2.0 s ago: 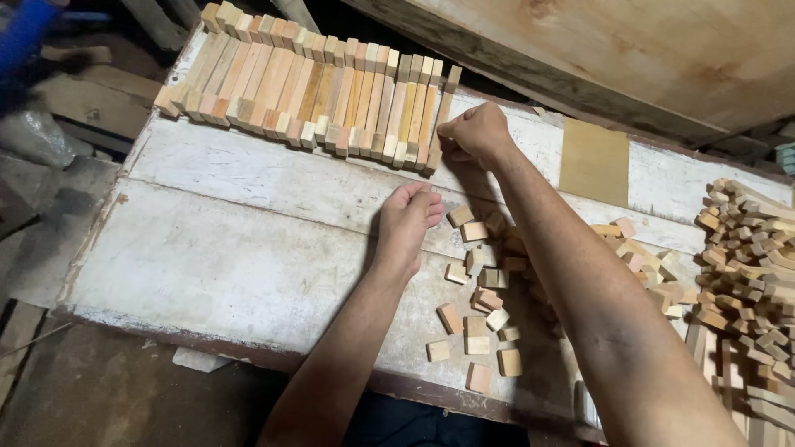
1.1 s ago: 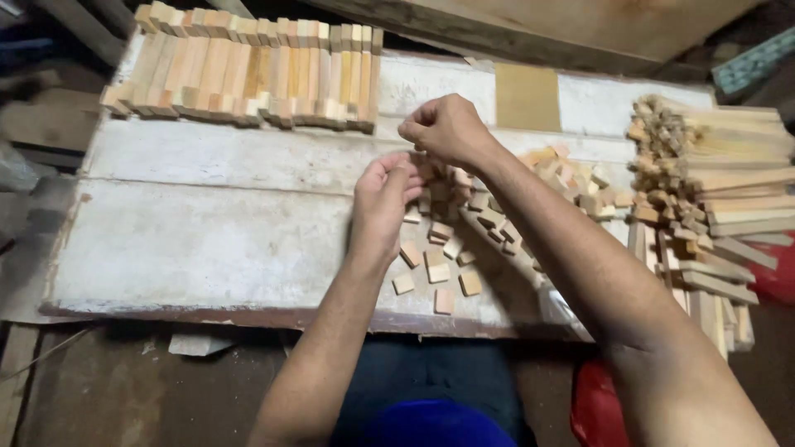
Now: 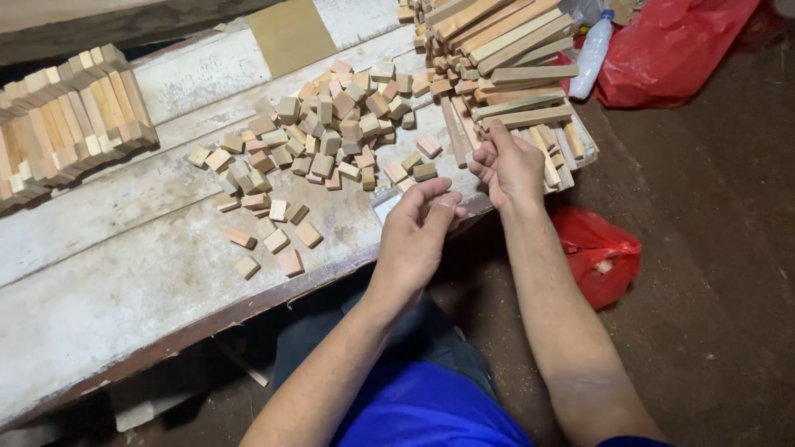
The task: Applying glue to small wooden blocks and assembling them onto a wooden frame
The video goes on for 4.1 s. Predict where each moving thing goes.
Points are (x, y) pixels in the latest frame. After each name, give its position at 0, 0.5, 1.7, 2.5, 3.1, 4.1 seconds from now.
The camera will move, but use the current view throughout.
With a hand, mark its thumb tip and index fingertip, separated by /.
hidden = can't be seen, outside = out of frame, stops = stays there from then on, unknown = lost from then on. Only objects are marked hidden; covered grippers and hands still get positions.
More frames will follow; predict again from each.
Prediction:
long pale wooden strip: (528, 118) (360, 236) (337, 273) (348, 280) (342, 276) (311, 252)
thin glue applicator stick: hidden (411, 219) (387, 217) (359, 235) (352, 237) (335, 313)
left hand: (450, 199)/(451, 183) (361, 221)/(367, 206) (319, 256)/(337, 244) (326, 259)/(351, 244) (317, 256)/(343, 245) (274, 240)/(307, 219)
right hand: (494, 121)/(483, 139) (371, 306)/(373, 314) (406, 217)/(408, 213) (389, 231)/(383, 232) (384, 232)/(378, 232) (363, 312)/(358, 301)

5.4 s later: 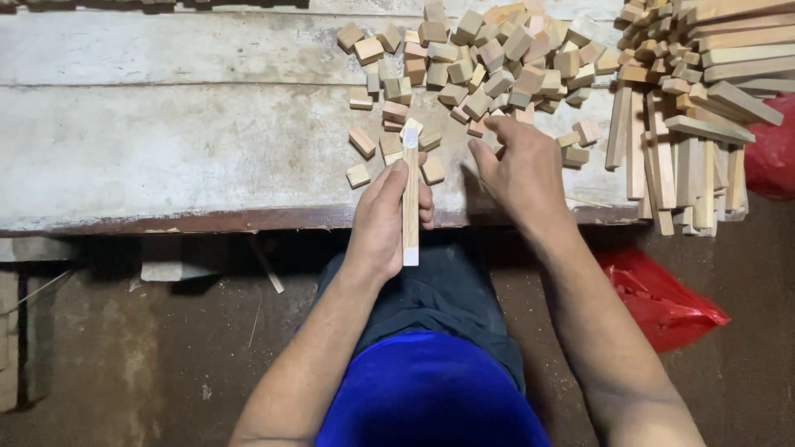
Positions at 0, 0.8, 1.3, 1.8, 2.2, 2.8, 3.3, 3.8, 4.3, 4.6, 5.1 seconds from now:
long pale wooden strip: (411, 196) (402, 211) (424, 217) (424, 229) (427, 232) (428, 236) (431, 236) (431, 266) stops
small tan wooden block: (478, 104) (464, 110) (461, 191) (461, 198) (464, 203) (464, 208) (464, 213) (467, 212) (468, 213) (468, 214) (456, 204)
left hand: (403, 164)/(424, 159) (405, 177)/(417, 166) (436, 204)/(442, 177) (469, 218)/(452, 180) (467, 227)/(449, 184) (467, 233)/(449, 193) (467, 234)/(458, 203) (451, 208)/(467, 227) (458, 213)/(472, 223) (457, 213)/(469, 226) (446, 201)/(460, 211)
right hand: (473, 147)/(484, 127) (466, 122)/(485, 97) (466, 210)/(491, 174) (465, 220)/(490, 188) (471, 205)/(473, 186) (470, 211)/(471, 189) (472, 214)/(458, 190) (472, 206)/(456, 203) (472, 208)/(458, 207) (472, 207)/(458, 208) (455, 187)/(453, 203)

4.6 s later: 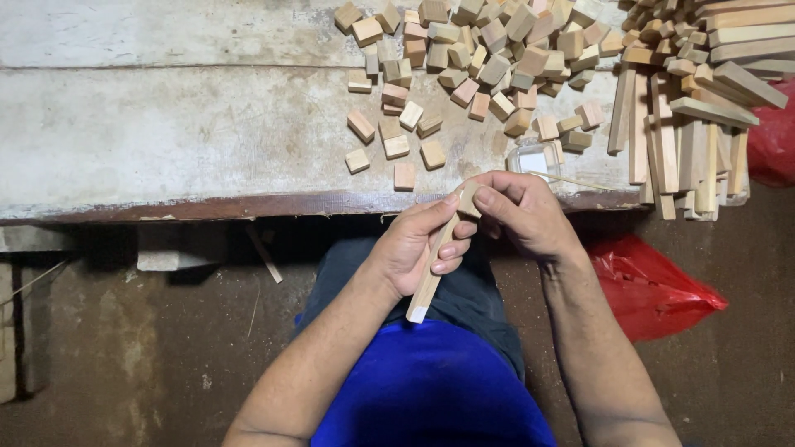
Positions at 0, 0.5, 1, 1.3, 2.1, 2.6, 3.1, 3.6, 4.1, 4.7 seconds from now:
long pale wooden strip: (439, 255) (439, 253) (441, 250) (440, 243) (437, 231) (444, 301) (402, 248) (393, 241) (402, 246) (407, 245)
small tan wooden block: (471, 199) (459, 189) (456, 184) (454, 172) (397, 179) (392, 324) (392, 314) (389, 304) (395, 308) (400, 313)
small tan wooden block: (429, 124) (429, 124) (429, 124) (429, 124) (429, 124) (429, 124) (429, 124) (443, 118) (455, 172) (434, 194)
left hand: (460, 197)/(472, 211) (448, 185)/(463, 196) (445, 184)/(465, 193) (440, 187)/(462, 195) (369, 162)/(422, 164) (438, 302)/(460, 263) (402, 260)/(418, 210) (401, 216)/(406, 202) (415, 213)/(416, 185) (431, 222)/(431, 184)
right hand: (476, 191)/(461, 193) (458, 170)/(456, 188) (451, 165)/(462, 189) (460, 165)/(466, 188) (446, 232)/(450, 240) (444, 295)/(463, 289) (458, 141)/(443, 121) (443, 129)/(449, 116) (457, 178)/(466, 148) (438, 196)/(438, 174)

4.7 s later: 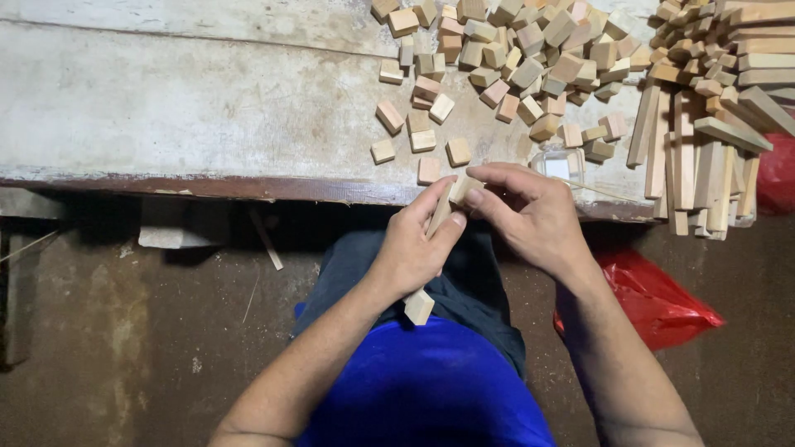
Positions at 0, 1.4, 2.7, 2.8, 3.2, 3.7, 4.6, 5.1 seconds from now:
long pale wooden strip: (431, 240) (435, 243) (441, 254) (441, 254) (441, 255) (445, 252) (448, 250) (452, 249)
small tan wooden block: (420, 307) (419, 310) (426, 319) (426, 318) (425, 321) (431, 317) (437, 311) (442, 315)
small tan wooden block: (466, 190) (469, 197) (474, 202) (473, 201) (476, 206) (484, 206) (472, 181) (475, 180)
left hand: (458, 218)/(459, 181) (475, 212)/(474, 194) (460, 200)/(472, 216) (461, 198)/(471, 216) (460, 202)/(475, 216) (486, 232)/(481, 200) (471, 198)/(479, 198) (463, 185)/(477, 202)
right hand: (470, 192)/(471, 170) (474, 196)/(467, 184) (478, 200)/(470, 188) (478, 197)/(468, 182) (477, 204)/(457, 191) (488, 208)/(470, 191) (473, 182)/(461, 175) (475, 179)/(471, 181)

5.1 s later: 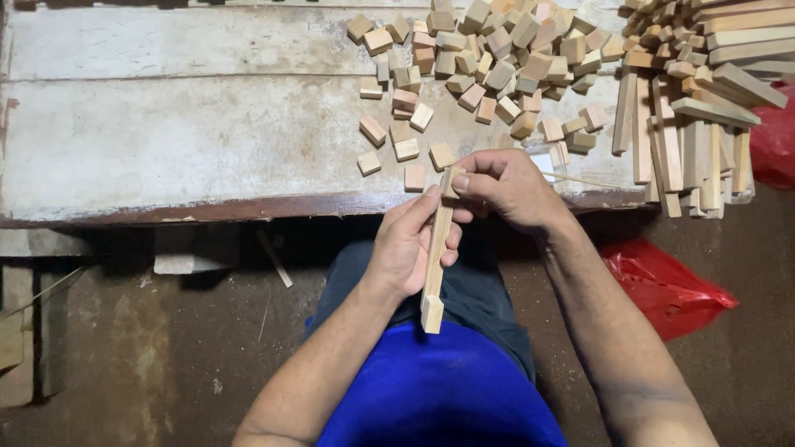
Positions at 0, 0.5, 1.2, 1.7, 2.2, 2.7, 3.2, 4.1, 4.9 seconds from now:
long pale wooden strip: (437, 250) (439, 249) (441, 245) (415, 212) (373, 111) outside outside outside outside
small tan wooden block: (432, 314) (433, 314) (436, 312) (425, 273) (408, 164) (382, 45) outside outside hidden
small tan wooden block: (453, 181) (455, 180) (456, 179) (411, 136) (346, 29) outside outside outside hidden
left hand: (441, 187)/(458, 202) (442, 185)/(458, 201) (456, 194)/(468, 190) (417, 172)/(429, 163) (362, 62)/(361, 45) outside outside outside (548, 168)/(552, 153)
right hand: (454, 181)/(452, 182) (454, 178)/(453, 179) (454, 181)/(450, 180) (455, 158)/(458, 159) (376, 114)/(387, 119) outside/(368, 14) outside outside (599, 139)/(591, 132)

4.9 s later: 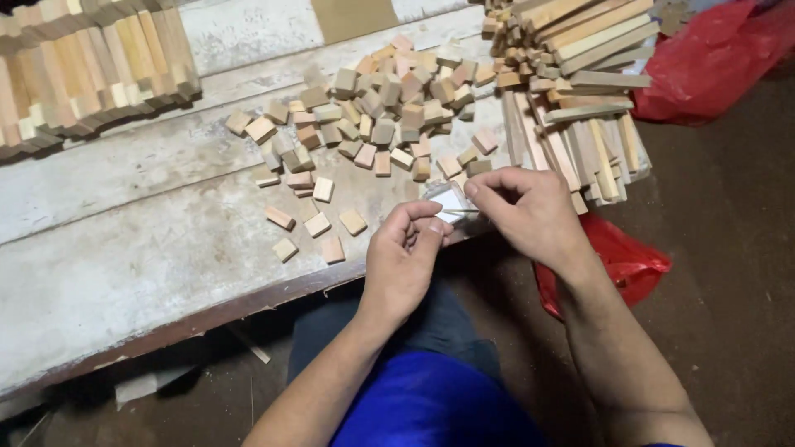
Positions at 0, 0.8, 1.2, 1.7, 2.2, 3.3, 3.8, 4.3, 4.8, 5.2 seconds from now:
thin glue applicator stick: (472, 211) (472, 211) (472, 211) (472, 214) (453, 203) (438, 208) (439, 189) (416, 286) (421, 294) (426, 280)
long greenish wooden strip: (590, 113) (604, 136) (385, 239) (384, 263) (380, 255) (394, 268) (395, 267) (364, 224) stops
left hand: (438, 224)/(440, 206) (485, 232)/(492, 224) (383, 230)/(381, 205) (382, 245)/(387, 228) (371, 239)/(380, 219) (388, 247)/(398, 227) (388, 249)/(398, 228) (342, 208)/(363, 189) stops
right hand: (474, 186)/(466, 181) (598, 123)/(603, 113) (421, 310)/(411, 307) (477, 229)/(475, 208) (466, 212)/(467, 208) (458, 217)/(455, 215) (460, 201)/(456, 200) (424, 296)/(421, 286) (426, 308)/(419, 293) (429, 294)/(424, 279)

